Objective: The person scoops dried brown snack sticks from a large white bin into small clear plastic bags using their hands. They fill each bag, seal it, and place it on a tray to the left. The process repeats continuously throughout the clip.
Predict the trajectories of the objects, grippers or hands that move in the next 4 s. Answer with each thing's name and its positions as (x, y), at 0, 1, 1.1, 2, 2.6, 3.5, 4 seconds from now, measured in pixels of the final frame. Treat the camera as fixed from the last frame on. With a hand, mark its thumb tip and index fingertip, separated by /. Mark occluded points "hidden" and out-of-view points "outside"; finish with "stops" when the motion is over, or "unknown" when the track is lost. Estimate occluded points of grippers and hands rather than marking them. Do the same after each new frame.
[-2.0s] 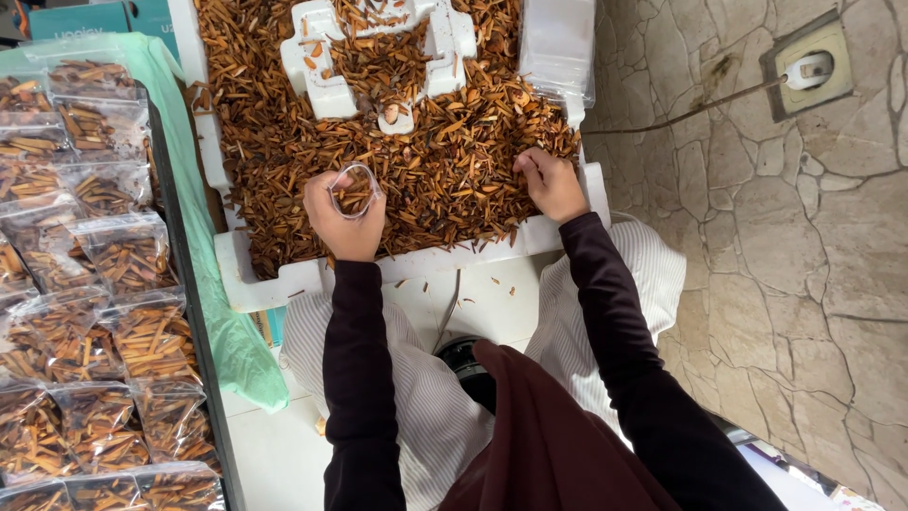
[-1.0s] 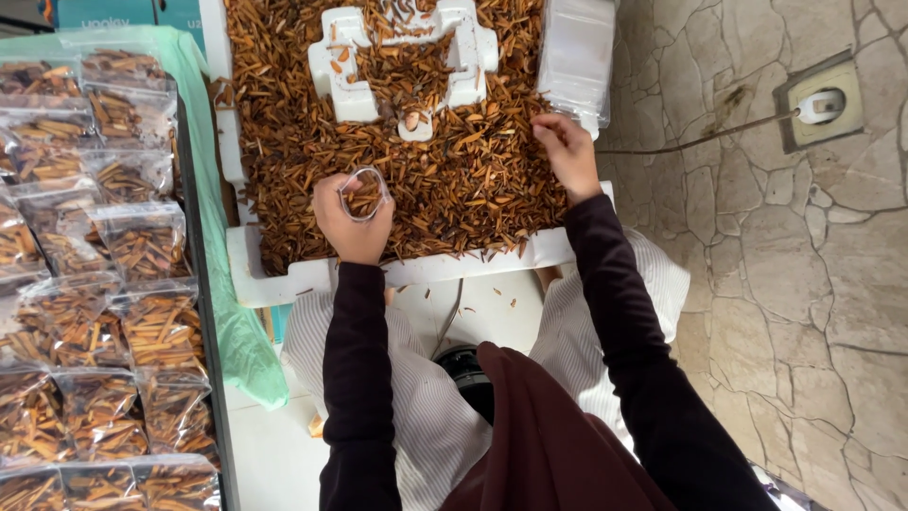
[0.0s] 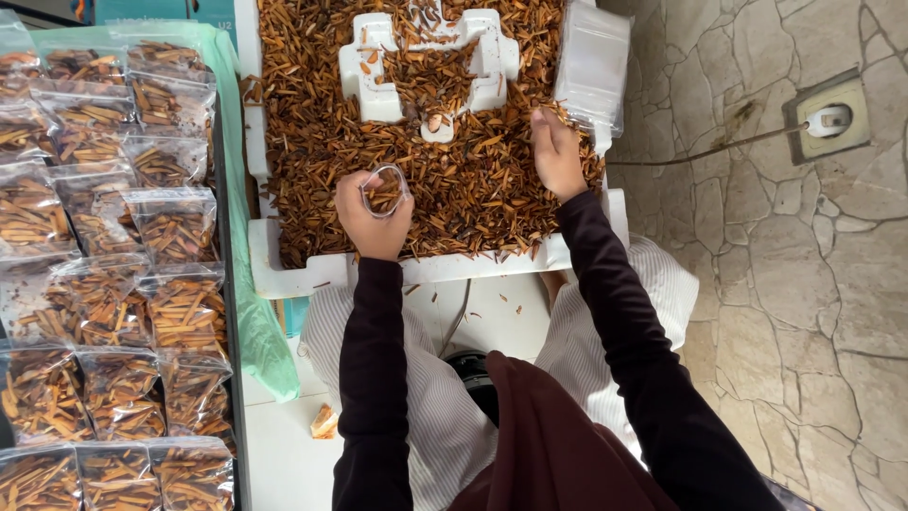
clear zip bag of snack sticks: (383, 193) (255, 200) (254, 200) (259, 203) (254, 209) (266, 203) (312, 214)
handful of brown snack sticks: hidden hidden hidden hidden hidden (373, 150) (461, 163)
left hand: (397, 190)/(378, 185) (287, 192)/(250, 190) (283, 193)/(248, 191) (285, 202)/(254, 200) (273, 212)/(246, 206) (290, 210)/(262, 202) (334, 212)/(308, 209)
right hand: (544, 115)/(527, 136) (357, 160)/(363, 140) (361, 166)/(366, 150) (346, 161)/(351, 148) (333, 153)/(319, 146) (363, 126)/(365, 146) (468, 138)/(441, 144)

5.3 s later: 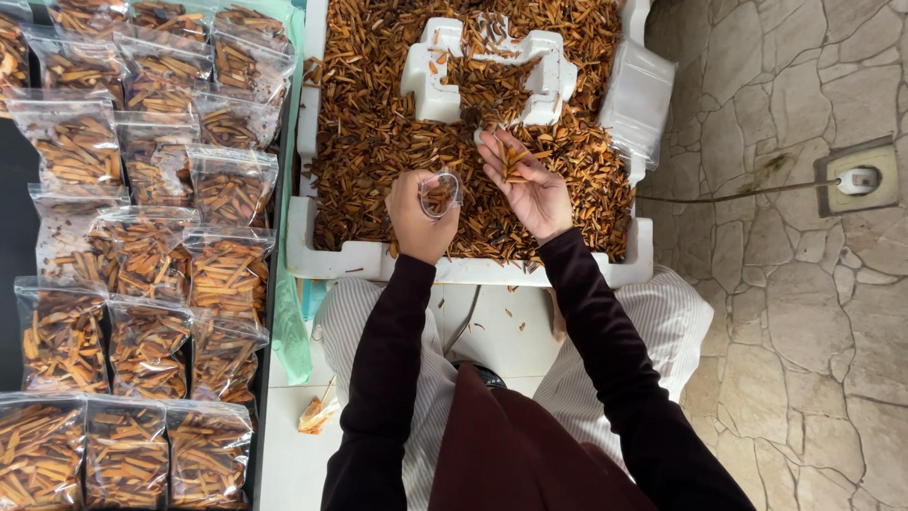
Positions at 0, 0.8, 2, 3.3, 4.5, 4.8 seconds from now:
clear zip bag of snack sticks: (438, 196) (445, 194) (473, 199) (470, 188) (465, 189) (427, 176)
handful of brown snack sticks: (509, 162) (500, 173) (488, 175) (490, 182) (490, 180) (484, 193)
left hand: (445, 200)/(437, 188) (452, 196)/(442, 187) (498, 202)/(458, 193) (491, 190)/(459, 185) (490, 194)/(454, 180) (455, 170)/(425, 172)
right hand: (517, 172)/(498, 132) (521, 165)/(480, 141) (531, 160)/(474, 142) (536, 170)/(471, 151) (534, 173)/(471, 154) (498, 179)/(482, 171)

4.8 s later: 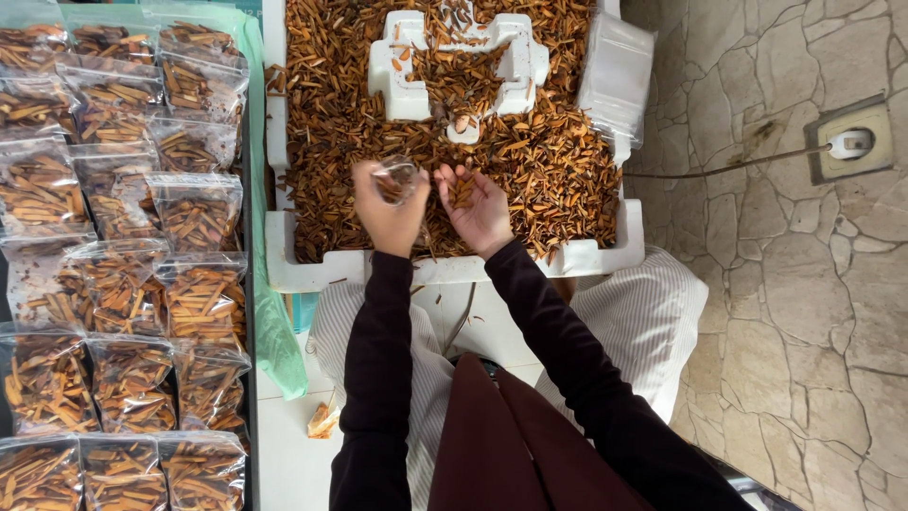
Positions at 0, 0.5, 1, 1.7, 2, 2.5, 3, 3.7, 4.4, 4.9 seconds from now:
clear zip bag of snack sticks: (396, 182) (451, 204) (455, 205) (448, 204) (420, 199) (462, 210) (476, 195) (489, 201) (446, 204) (493, 199)
handful of brown snack sticks: (463, 190) (494, 172) (474, 185) hidden hidden hidden hidden hidden hidden hidden
left hand: (424, 173)/(393, 178) (458, 196)/(442, 195) (475, 196)/(444, 204) (464, 201)/(439, 194) (446, 199)/(402, 187) (505, 250)/(486, 204) (533, 256)/(500, 194) (527, 252)/(501, 201) (478, 239)/(463, 218) (511, 226)/(499, 203)
right hand: (476, 174)/(458, 168) (517, 142)/(493, 144) (498, 141)/(471, 180) (503, 142)/(467, 134) (437, 224)/(417, 206) (487, 189)/(480, 197) (554, 257)/(567, 185) (552, 262)/(563, 191) (510, 242)/(536, 196) (336, 227)/(325, 219)

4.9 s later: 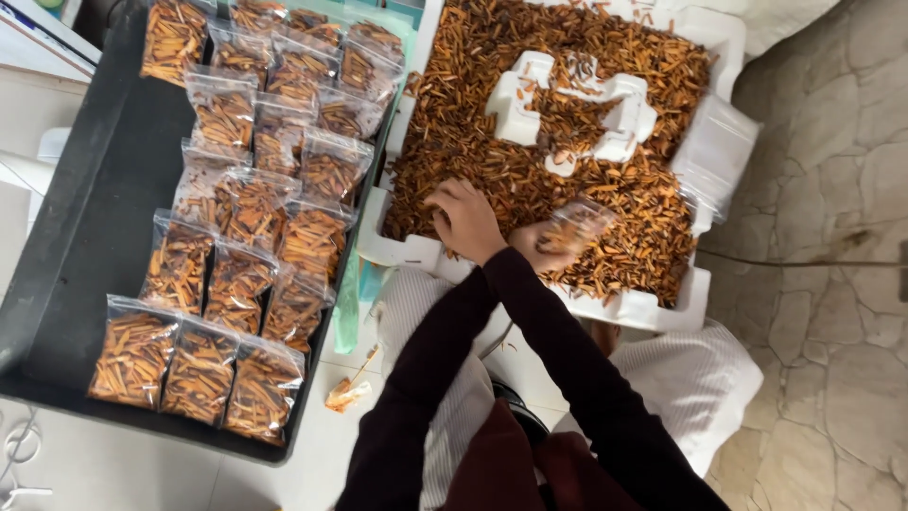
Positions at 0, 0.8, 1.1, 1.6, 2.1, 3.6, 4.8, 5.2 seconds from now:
clear zip bag of snack sticks: (575, 229) (594, 232) (588, 229) (571, 208) (555, 198) hidden (571, 211) (522, 167)
left hand: (585, 257)/(578, 234) (587, 251)/(581, 234) (578, 248)/(574, 231) (568, 232)/(558, 220) (558, 219)/(537, 220) (577, 256)/(568, 233) (589, 243)/(586, 214) (560, 186)/(526, 166)
right hand: (435, 212)/(429, 203) (431, 205)/(437, 212) (429, 212)/(437, 223) (401, 183)/(408, 179) (402, 183)/(401, 190) (565, 158)/(547, 138) (677, 198)/(690, 166) (644, 184)/(658, 160)

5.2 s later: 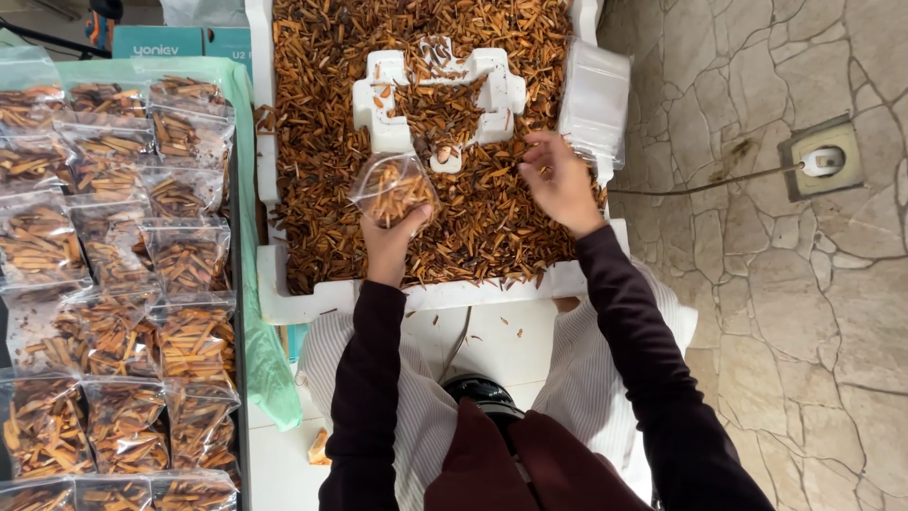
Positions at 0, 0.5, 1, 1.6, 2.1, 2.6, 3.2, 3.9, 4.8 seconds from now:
clear zip bag of snack sticks: (393, 190) (370, 179) (369, 178) (365, 177) (336, 176) stops
left hand: (436, 200)/(400, 185) (419, 184)/(369, 186) (418, 184)/(378, 180) (413, 189)/(372, 188) (389, 171)/(335, 190) (376, 183)/(345, 178) stops
right hand: (524, 168)/(529, 140) (487, 174)/(488, 164) (494, 168)/(489, 162) (519, 154)/(504, 151) (435, 210)/(432, 203) (437, 187)/(445, 190) (453, 203)/(456, 204) (441, 228)/(458, 232) (483, 185)/(474, 200)

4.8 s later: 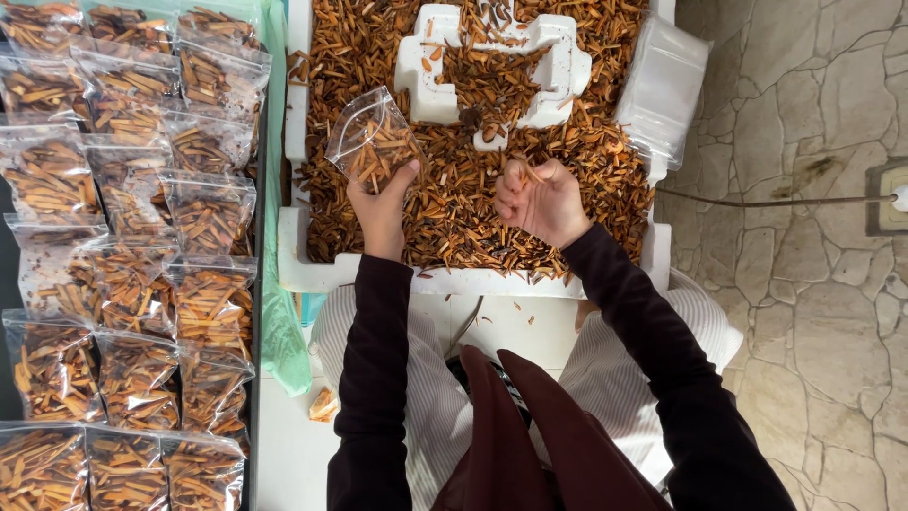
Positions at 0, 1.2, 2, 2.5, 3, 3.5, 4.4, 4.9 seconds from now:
clear zip bag of snack sticks: (375, 142) (374, 142) (374, 144) (382, 151) (470, 222) (481, 235) (406, 191) (421, 179)
left hand: (424, 156)/(391, 144) (421, 158)/(392, 141) (419, 163)/(389, 141) (425, 173)/(400, 150) (489, 236)/(486, 212) (508, 277)/(497, 236) (465, 212)/(412, 187) (481, 197)/(427, 177)
right hand: (536, 173)/(522, 188) (487, 175)/(492, 175) (465, 176)/(469, 176) (467, 183)/(467, 181) (490, 221)/(480, 222) (534, 250)/(505, 247) (592, 210)/(587, 198) (609, 173)/(605, 175)

